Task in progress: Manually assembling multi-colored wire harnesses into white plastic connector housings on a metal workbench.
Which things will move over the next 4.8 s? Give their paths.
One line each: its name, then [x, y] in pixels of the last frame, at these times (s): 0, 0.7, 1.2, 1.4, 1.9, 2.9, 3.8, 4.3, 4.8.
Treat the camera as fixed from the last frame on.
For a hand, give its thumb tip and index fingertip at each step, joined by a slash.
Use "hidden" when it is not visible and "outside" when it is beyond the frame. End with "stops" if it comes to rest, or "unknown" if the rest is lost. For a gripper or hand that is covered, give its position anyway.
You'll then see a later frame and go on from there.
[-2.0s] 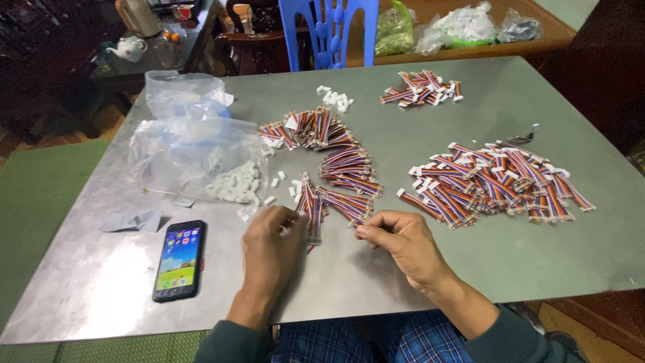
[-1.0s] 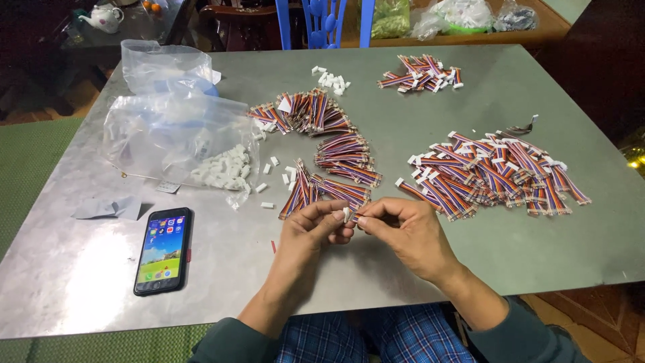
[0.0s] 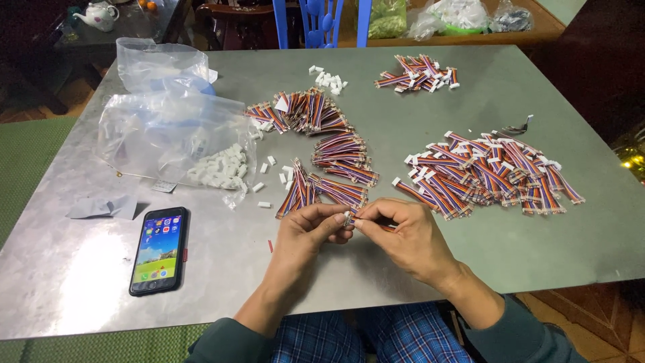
white plastic connector housing: [348, 217] [350, 227] [348, 226] [351, 225] [352, 225] [350, 222] [345, 219] [343, 231] [341, 223]
left hand: [345, 218]/[351, 210] [347, 229]/[351, 214] [346, 227]/[349, 218] [348, 225]/[351, 217] [349, 224]/[354, 214] [348, 222]/[352, 213] [343, 219]/[347, 212] [347, 215]/[350, 224] [339, 214]/[341, 232]
right hand: [358, 222]/[356, 231] [353, 235]/[356, 239] [352, 233]/[352, 236] [358, 231]/[358, 233] [354, 230]/[355, 228] [353, 226]/[350, 226] [357, 224]/[350, 228] [351, 227]/[343, 233] [347, 221]/[346, 232]

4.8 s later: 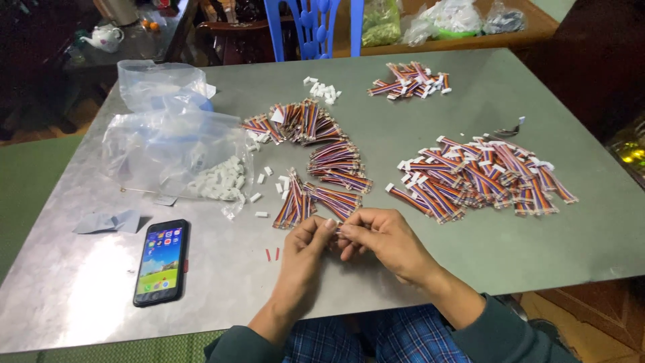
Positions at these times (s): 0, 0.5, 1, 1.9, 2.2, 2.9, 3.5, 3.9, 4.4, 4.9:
multi-colored ribbon wire harness: [342, 231] [340, 234] [369, 232] [424, 229] stops
multi-colored ribbon wire harness: hidden hidden hidden [347, 210] [353, 213] [358, 238] [353, 256] [351, 253] [359, 222] [358, 228]
left hand: [333, 221]/[336, 239] [337, 222]/[340, 238] [312, 223]/[301, 208] [352, 236]/[349, 237] [352, 238]/[351, 246] [345, 242]/[350, 231] [341, 228]/[342, 235] [343, 229]/[342, 237] [357, 243]/[358, 249] [353, 245]/[353, 251]
right hand: [341, 228]/[340, 239] [342, 233]/[341, 239] [361, 196]/[355, 192] [336, 227]/[342, 233] [344, 223]/[353, 234] [349, 224]/[371, 236] [334, 240]/[349, 253] [335, 241]/[351, 257] [353, 215]/[359, 225] [349, 221]/[366, 239]

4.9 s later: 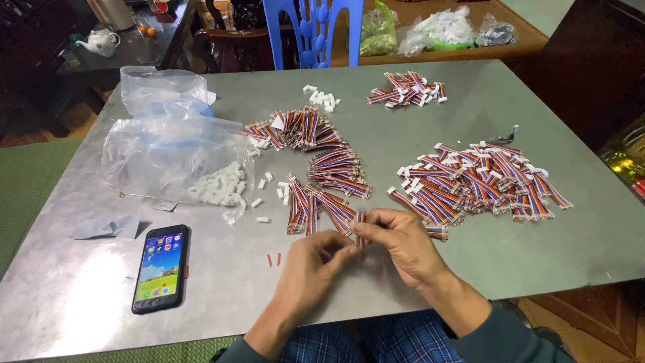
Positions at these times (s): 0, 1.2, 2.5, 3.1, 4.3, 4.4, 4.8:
white plastic connector housing: [263, 220] [263, 220] [339, 228] [340, 230] stops
left hand: [356, 250]/[355, 256] [347, 230]/[335, 217] [336, 229]/[339, 222] [338, 230]/[340, 223] [343, 242]/[344, 228] stops
right hand: [352, 225]/[369, 244] [343, 229]/[344, 237] [351, 234]/[349, 238] [351, 235]/[349, 240] [350, 239]/[349, 243] [355, 241]/[354, 247] [348, 242]/[349, 245]

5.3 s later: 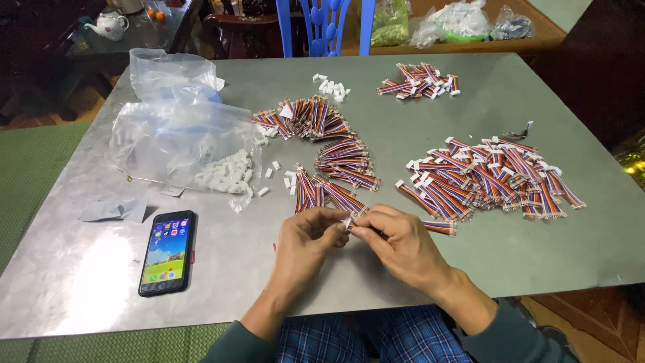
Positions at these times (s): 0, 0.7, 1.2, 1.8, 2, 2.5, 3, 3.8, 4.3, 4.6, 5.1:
multi-colored ribbon wire harness: [356, 226] [352, 229] [351, 227] [392, 194] [407, 182] stops
multi-colored ribbon wire harness: hidden hidden hidden hidden hidden [351, 197] [362, 221] [367, 228] [364, 250] stops
white plastic connector housing: [348, 223] [345, 229] [344, 232] [385, 182] [400, 165] stops
left hand: [346, 227]/[349, 216] [342, 217]/[345, 234] [341, 215]/[341, 230] [328, 204]/[325, 198] [327, 208]/[324, 201] [353, 222]/[352, 223] [362, 242]/[356, 250] [364, 251]/[359, 260] [354, 227]/[354, 232] [355, 228]/[353, 230] [358, 231]/[356, 233]
right hand: [357, 227]/[349, 232] [349, 228]/[350, 235] [347, 234]/[352, 242] [380, 198]/[382, 185] [357, 213]/[359, 199] [349, 214]/[349, 213] [354, 221]/[359, 232] [359, 218]/[375, 231] [347, 237]/[364, 248] [350, 240]/[361, 247] [350, 242]/[364, 249]

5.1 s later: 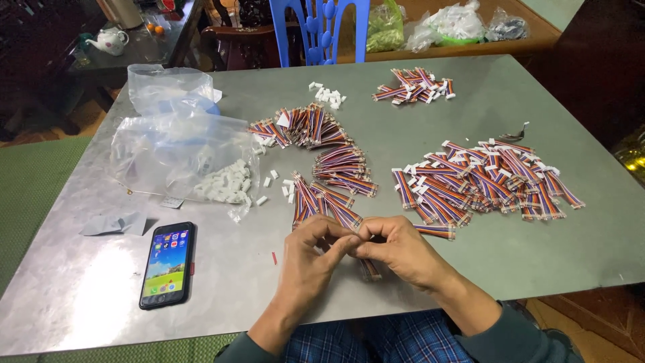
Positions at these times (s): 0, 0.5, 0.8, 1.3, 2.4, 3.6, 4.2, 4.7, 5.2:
multi-colored ribbon wire harness: [367, 258] [365, 252] [367, 256] [353, 227] [361, 227] [365, 236] stops
white plastic connector housing: [262, 200] [262, 200] [262, 200] [262, 200] [345, 223] [354, 233] stops
left hand: [357, 238]/[355, 240] [354, 231]/[357, 235] [355, 233]/[354, 238] [335, 219]/[334, 207] [342, 222]/[348, 213] [352, 236]/[356, 222] stops
right hand: [349, 249]/[364, 256] [353, 242]/[366, 252] [349, 244]/[363, 253] [350, 231]/[349, 236] [361, 230]/[356, 238] [366, 238]/[365, 247] [361, 239]/[361, 248] [360, 240]/[357, 240] [360, 239]/[358, 239]

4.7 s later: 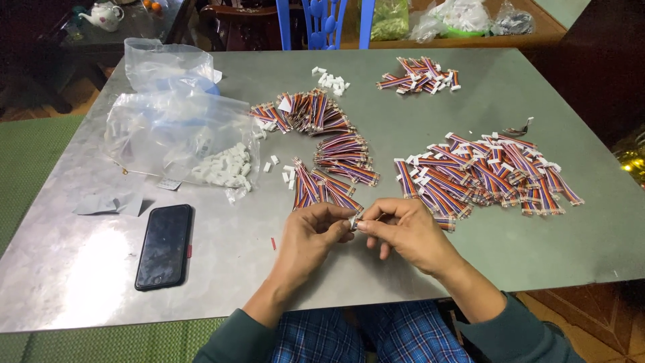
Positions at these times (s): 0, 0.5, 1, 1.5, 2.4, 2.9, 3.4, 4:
left hand: [351, 225]/[354, 213] [350, 225]/[354, 214] [347, 224]/[352, 213] [344, 221]/[347, 209] [343, 210]/[343, 231] [344, 207]/[343, 228] stops
right hand: [360, 228]/[357, 228] [360, 228]/[358, 227] [357, 225]/[355, 225] [359, 223]/[353, 224] [349, 227]/[354, 230] stops

